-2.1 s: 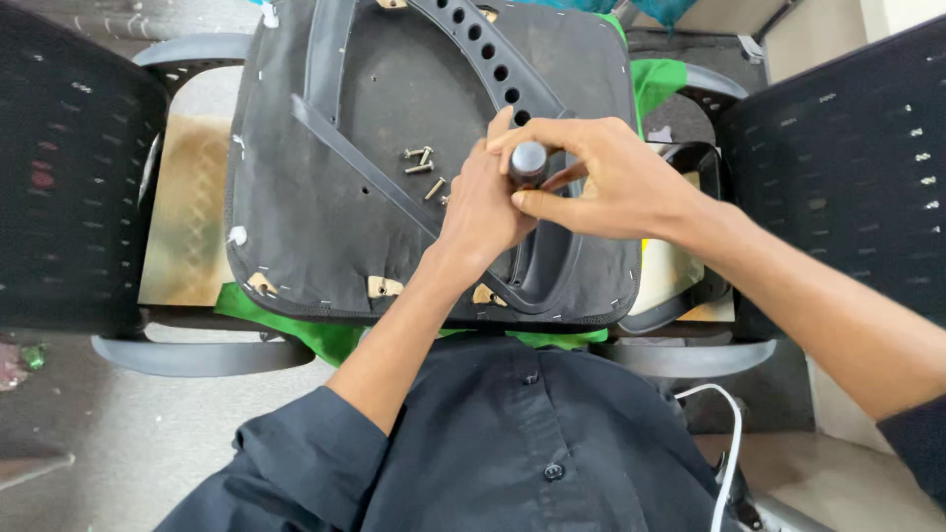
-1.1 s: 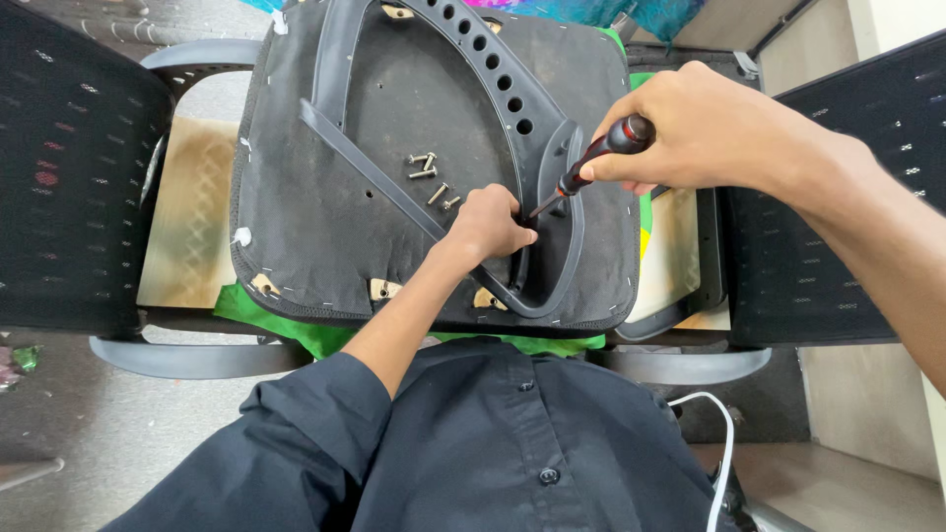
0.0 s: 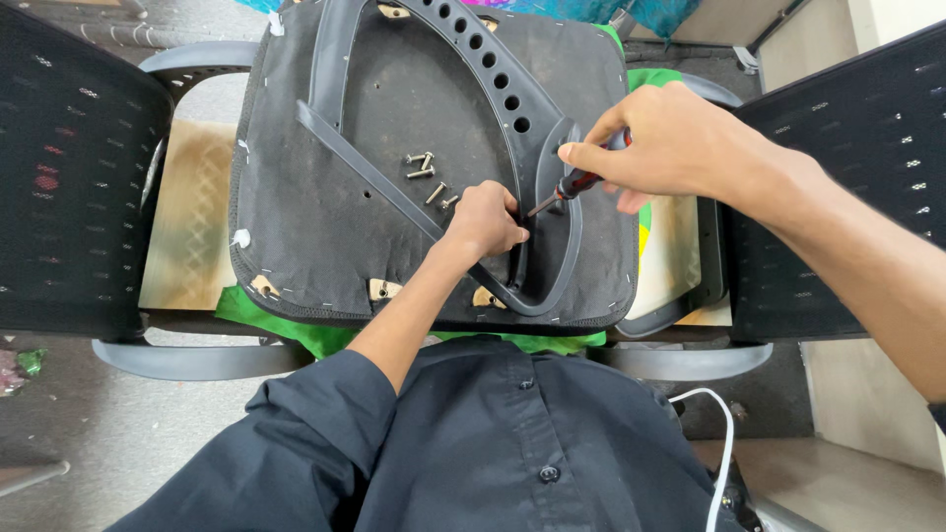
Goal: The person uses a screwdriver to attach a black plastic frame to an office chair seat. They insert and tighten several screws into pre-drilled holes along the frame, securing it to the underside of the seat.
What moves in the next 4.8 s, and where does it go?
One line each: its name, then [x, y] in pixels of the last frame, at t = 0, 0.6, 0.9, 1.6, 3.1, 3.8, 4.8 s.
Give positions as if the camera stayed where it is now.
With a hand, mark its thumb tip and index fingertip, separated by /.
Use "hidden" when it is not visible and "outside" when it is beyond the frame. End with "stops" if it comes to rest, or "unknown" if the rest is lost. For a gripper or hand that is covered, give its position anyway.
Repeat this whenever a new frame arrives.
left hand: [522, 237]/[513, 217] [520, 230]/[512, 210] [481, 196]/[480, 186] [455, 199]/[453, 202] stops
right hand: [570, 157]/[599, 167] [591, 199]/[572, 171] [556, 198]/[572, 144] [578, 202]/[566, 172] [561, 210]/[562, 166] [581, 206]/[562, 172] [582, 211]/[554, 179]

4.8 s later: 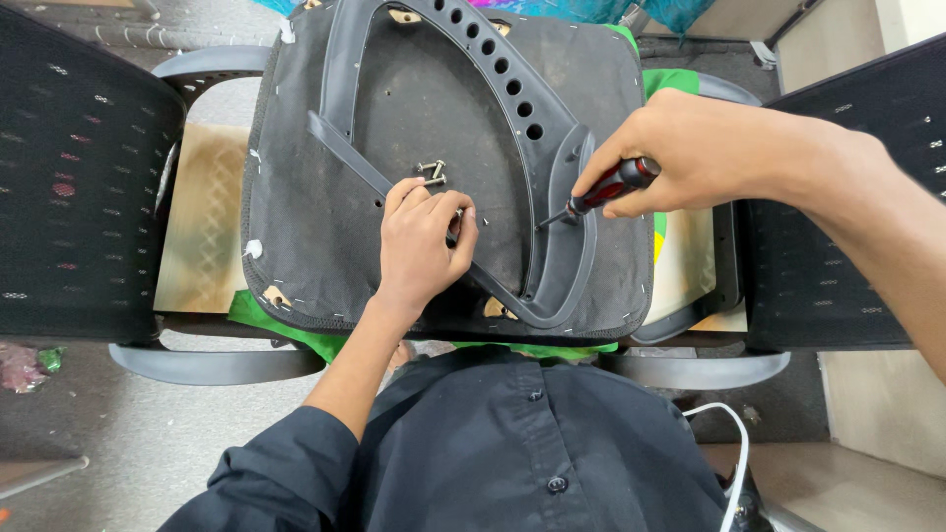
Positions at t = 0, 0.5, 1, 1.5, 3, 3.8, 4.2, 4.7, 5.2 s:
right hand: [602, 223]/[573, 188] [577, 217]/[594, 185] [609, 224]/[578, 187] [588, 212]/[593, 184] [608, 228]/[594, 167] [604, 226]/[581, 184] [583, 196]/[609, 188] [599, 218]/[567, 184] [572, 198]/[594, 170]

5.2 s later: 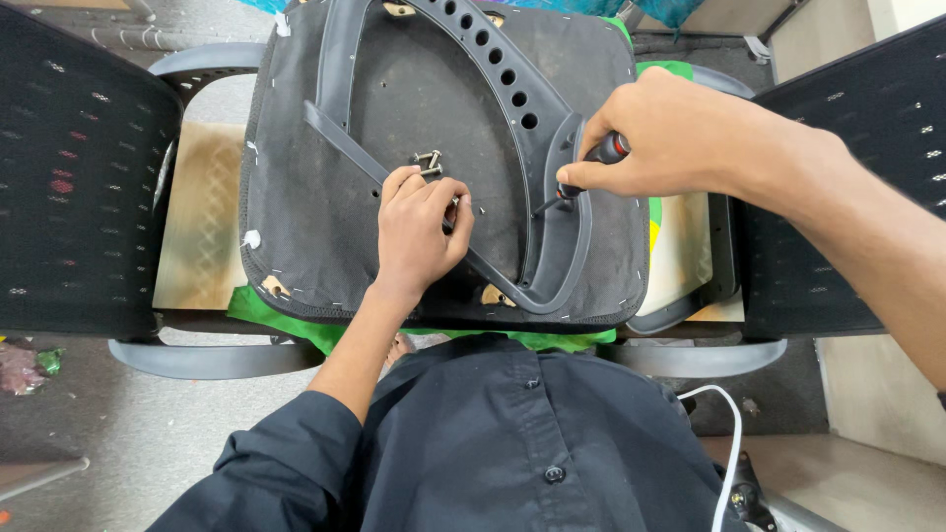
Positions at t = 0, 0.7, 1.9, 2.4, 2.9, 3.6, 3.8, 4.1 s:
red and black screwdriver: [590, 166] [593, 170] [589, 165] [598, 174] [628, 154] [567, 157] stops
left hand: [465, 197]/[464, 202] [465, 196]/[463, 203] [465, 197]/[464, 203] [466, 198]/[464, 203] [472, 194]/[470, 198] [541, 212]/[540, 216] stops
right hand: [567, 183]/[589, 156] [580, 193]/[582, 146] [568, 179]/[578, 148] [610, 188]/[578, 153] [646, 170]/[619, 129] [582, 163]/[583, 152] stops

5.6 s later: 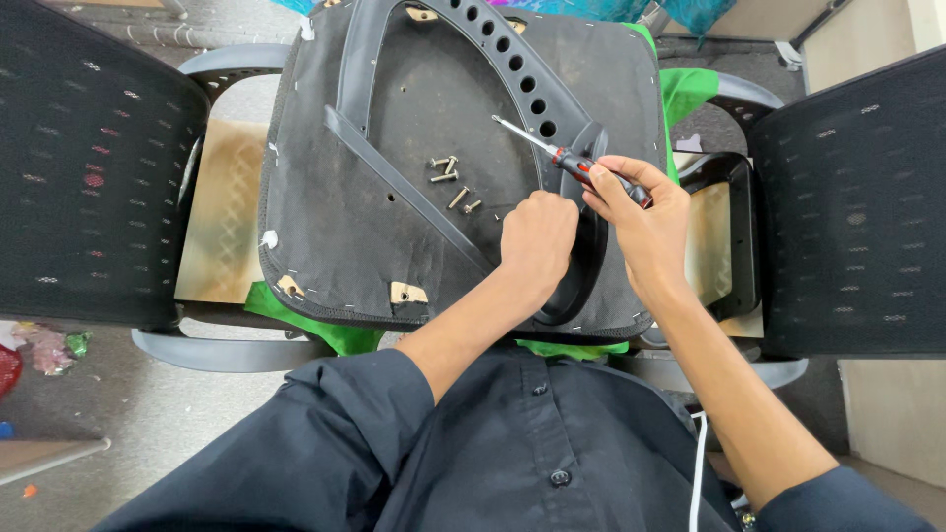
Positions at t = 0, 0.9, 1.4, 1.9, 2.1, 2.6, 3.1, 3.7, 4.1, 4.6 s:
left hand: [553, 236]/[552, 224] [548, 219]/[538, 209] [553, 241]/[546, 226] [549, 244]/[548, 225] [553, 246]/[552, 239] [556, 259]/[550, 237] [558, 241]/[554, 239] [555, 241]/[549, 235] [525, 208]/[505, 217] [484, 188]/[479, 184]

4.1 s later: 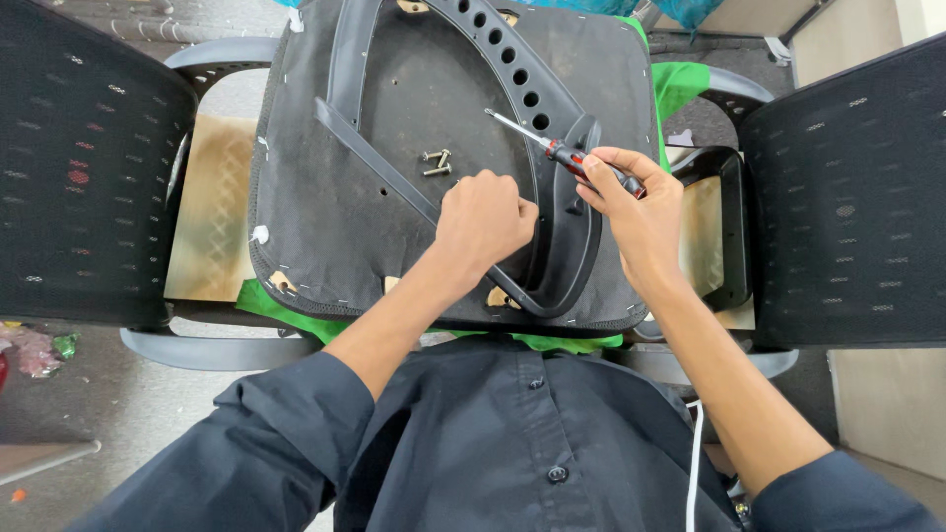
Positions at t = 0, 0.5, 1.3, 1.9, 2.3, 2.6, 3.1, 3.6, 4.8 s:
red and black screwdriver: [572, 158] [573, 160] [574, 159] [571, 156] [583, 133] [589, 135] [609, 178] [590, 160] [542, 146]
black plastic armrest frame: [544, 143] [544, 143] [544, 143] [546, 140] [535, 151] [529, 196] [508, 245] stops
left hand: [520, 202]/[501, 211] [479, 182]/[474, 178] [468, 195]/[457, 194] [474, 223]/[410, 194] [439, 225]/[416, 192] [395, 215]/[391, 146] [367, 202]/[388, 161] [369, 190]/[373, 140] [375, 187]/[361, 148]
right hand: [593, 160]/[591, 157] [592, 163]/[590, 157] [591, 164]/[589, 156] [591, 161]/[590, 154] [612, 140]/[608, 132] [614, 139]/[615, 125] [610, 190]/[626, 160] [576, 165]/[594, 136] [524, 185]/[525, 131]

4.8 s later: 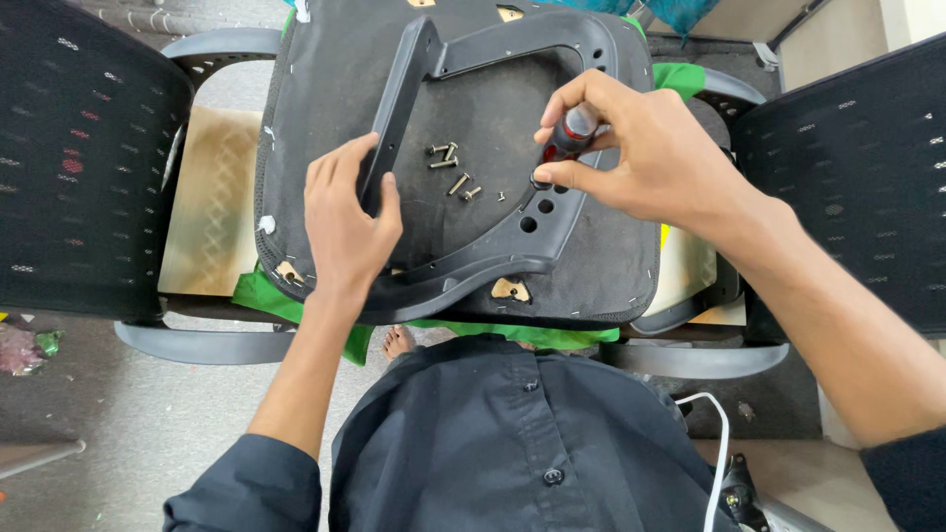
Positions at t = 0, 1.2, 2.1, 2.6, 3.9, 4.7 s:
red and black screwdriver: [566, 139] [562, 145] [548, 159] [552, 162] [538, 171] [539, 157]
left hand: [389, 177]/[375, 137] [517, 231]/[512, 202] [519, 235]/[514, 210] stops
right hand: [546, 177]/[549, 123] [569, 166]/[556, 123] [559, 176]/[525, 159] [577, 168]/[527, 175] [571, 164]/[518, 180] [535, 175]/[522, 129]

